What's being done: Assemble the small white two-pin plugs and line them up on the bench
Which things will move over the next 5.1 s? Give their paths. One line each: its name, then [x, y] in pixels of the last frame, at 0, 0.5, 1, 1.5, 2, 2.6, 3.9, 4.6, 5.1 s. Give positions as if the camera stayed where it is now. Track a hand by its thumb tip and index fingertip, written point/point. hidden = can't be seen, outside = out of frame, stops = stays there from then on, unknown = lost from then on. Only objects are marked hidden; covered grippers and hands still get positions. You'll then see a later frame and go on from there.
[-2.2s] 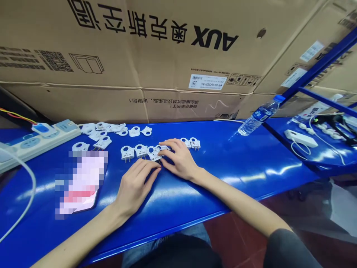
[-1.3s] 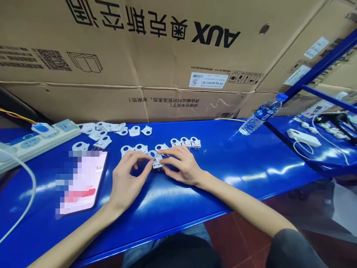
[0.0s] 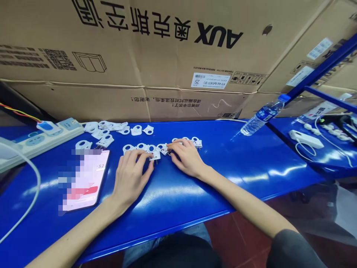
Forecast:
white two-pin plug: [142, 148] [142, 148] [142, 148] [142, 148] [142, 150] [166, 156] [165, 157] stops
left hand: [151, 160]/[151, 156] [152, 155]/[152, 152] [153, 152]/[154, 149] [137, 150]/[136, 147] [138, 153]/[138, 151] [158, 163]/[161, 158] [162, 161]/[161, 164] [159, 160]/[156, 163] [160, 159]/[158, 157]
right hand: [172, 153]/[166, 150] [171, 154]/[166, 149] [171, 156]/[166, 150] [165, 164]/[159, 160] [165, 164]/[159, 161] [170, 163]/[162, 147] [171, 162]/[161, 151] stops

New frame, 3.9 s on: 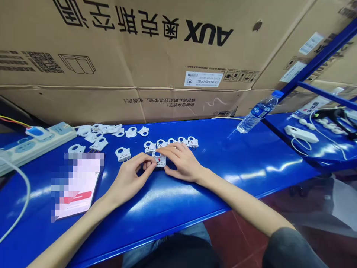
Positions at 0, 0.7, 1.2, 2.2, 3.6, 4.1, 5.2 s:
white two-pin plug: [159, 159] [159, 160] [158, 160] [159, 157] [137, 150] stops
white two-pin plug: [123, 154] [123, 154] [123, 154] [123, 154] [124, 154] [125, 147] [161, 159]
left hand: [156, 163]/[156, 166] [153, 162]/[151, 165] [154, 161]/[153, 159] [153, 165]/[155, 160] [126, 157]/[123, 152] [130, 152]/[126, 150] [144, 166]/[147, 166]
right hand: [166, 163]/[155, 152] [166, 164]/[155, 153] [165, 166]/[154, 153] [164, 163]/[156, 147] [165, 159]/[157, 145] [165, 159]/[158, 145] [167, 165]/[155, 150]

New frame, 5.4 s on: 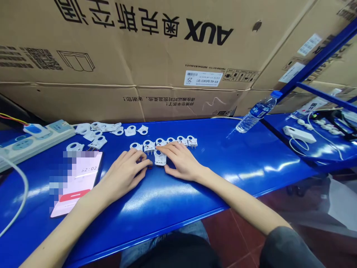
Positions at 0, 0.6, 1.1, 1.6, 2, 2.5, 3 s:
white two-pin plug: [160, 157] [158, 160] [158, 161] [158, 158] [157, 159] [122, 148] [122, 152]
left hand: [146, 165]/[151, 165] [151, 164]/[156, 161] [151, 164]/[154, 162] [152, 166]/[156, 163] [153, 167]/[156, 164] [123, 151]/[120, 150] [120, 154]/[119, 152]

